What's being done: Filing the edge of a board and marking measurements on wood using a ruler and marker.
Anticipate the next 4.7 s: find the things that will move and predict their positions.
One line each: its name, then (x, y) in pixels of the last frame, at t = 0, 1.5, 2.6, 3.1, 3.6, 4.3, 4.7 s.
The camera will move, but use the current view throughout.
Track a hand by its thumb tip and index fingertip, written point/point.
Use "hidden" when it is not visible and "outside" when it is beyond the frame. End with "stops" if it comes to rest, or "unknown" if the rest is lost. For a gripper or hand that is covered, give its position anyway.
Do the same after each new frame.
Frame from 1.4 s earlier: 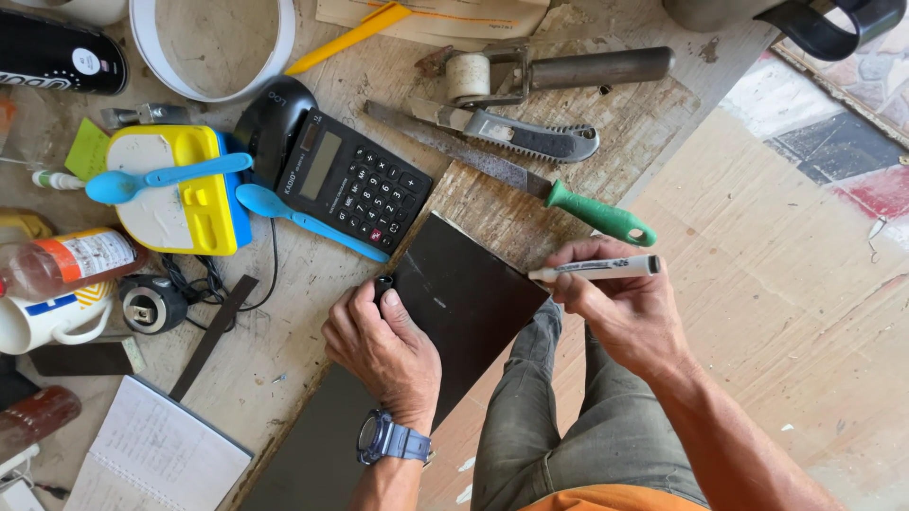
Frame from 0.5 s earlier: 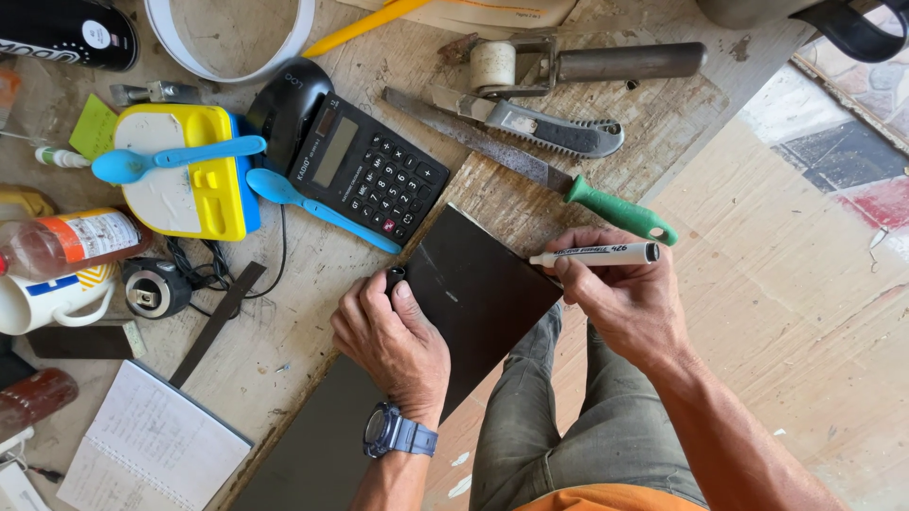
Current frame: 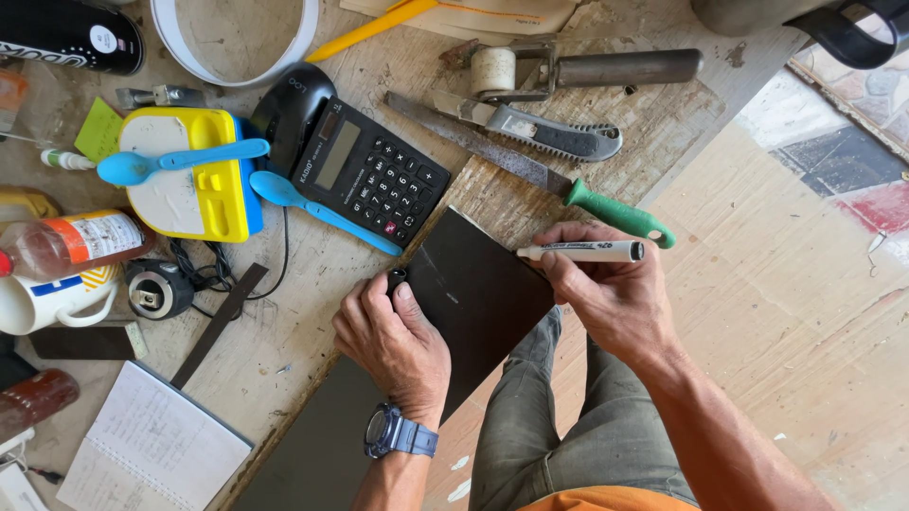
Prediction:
white marker pen: (582, 251) (624, 276) (706, 407) (550, 484) outside outside outside
small black marker cap: (398, 278) (397, 278) (368, 312) (403, 482) (404, 492) hidden hidden
left hand: (400, 287)/(387, 276) (399, 288)/(388, 279) (374, 324)/(370, 305) (411, 495)/(396, 474) (410, 503)/(401, 485) outside outside
right hand: (543, 259)/(539, 247) (581, 283)/(577, 276) (663, 406)/(653, 391) outside/(521, 488) outside outside outside

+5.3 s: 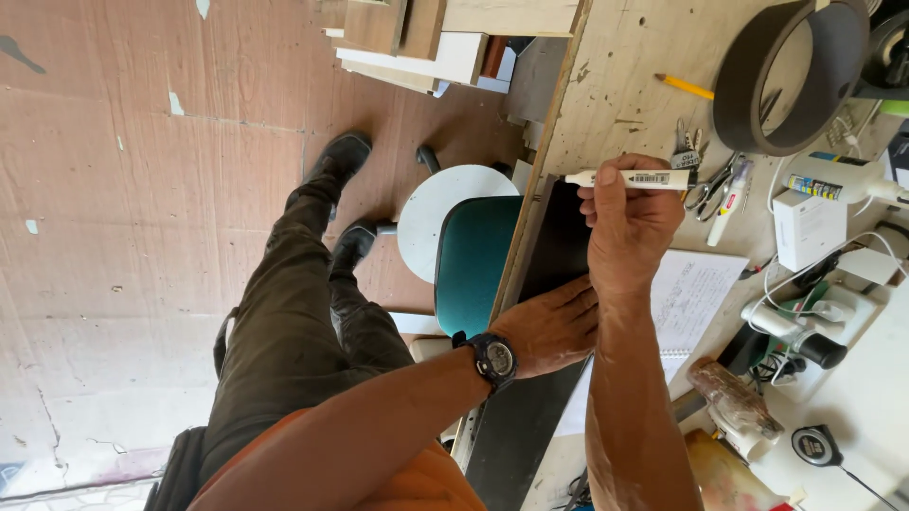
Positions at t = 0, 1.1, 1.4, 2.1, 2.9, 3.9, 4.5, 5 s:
white marker pen: (631, 179) (619, 178) (605, 183) (605, 174) (635, 162) (608, 167) (596, 170) (590, 204)
right hand: (608, 165)/(607, 172) (585, 164)/(596, 165) (570, 166)/(585, 167) (561, 156)/(579, 164) (603, 147)/(605, 162) (567, 155)/(581, 166) (555, 166)/(567, 171) (552, 199)/(565, 188)

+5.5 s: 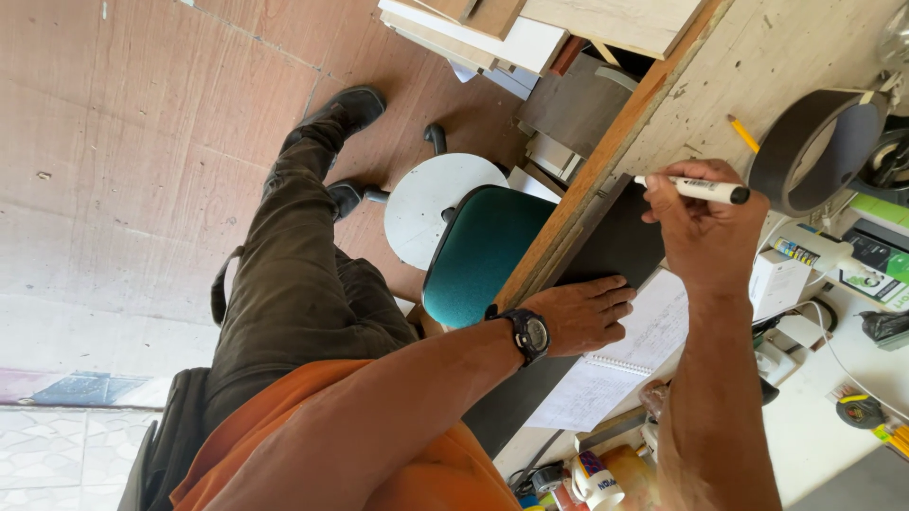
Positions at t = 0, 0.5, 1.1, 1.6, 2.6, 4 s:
white marker pen: (692, 187) (718, 179) (687, 187) (664, 172) (683, 172) (703, 165)
right hand: (651, 176)/(658, 177) (674, 167)/(681, 168) (649, 175)/(654, 179) (637, 169)/(646, 174) (644, 168)/(653, 173) (663, 161)/(666, 165)

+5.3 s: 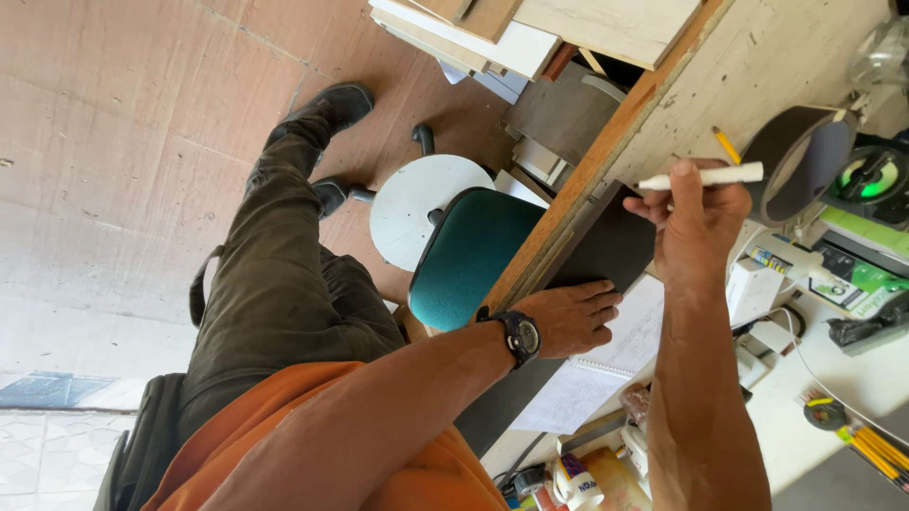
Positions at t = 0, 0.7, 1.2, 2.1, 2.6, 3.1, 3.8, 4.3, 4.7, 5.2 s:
white marker pen: (700, 177) (697, 164) (686, 159) (693, 169) (688, 169) (689, 173) (693, 185) (698, 186) (697, 179) (700, 177)
right hand: (679, 157)/(668, 165) (665, 156)/(661, 164) (652, 153)/(649, 162) (666, 161)/(663, 169) (659, 164)/(652, 171) (661, 172)/(657, 173) (662, 181)/(659, 177) (668, 183)/(666, 178) (668, 174)/(664, 174) (669, 171)/(665, 174)

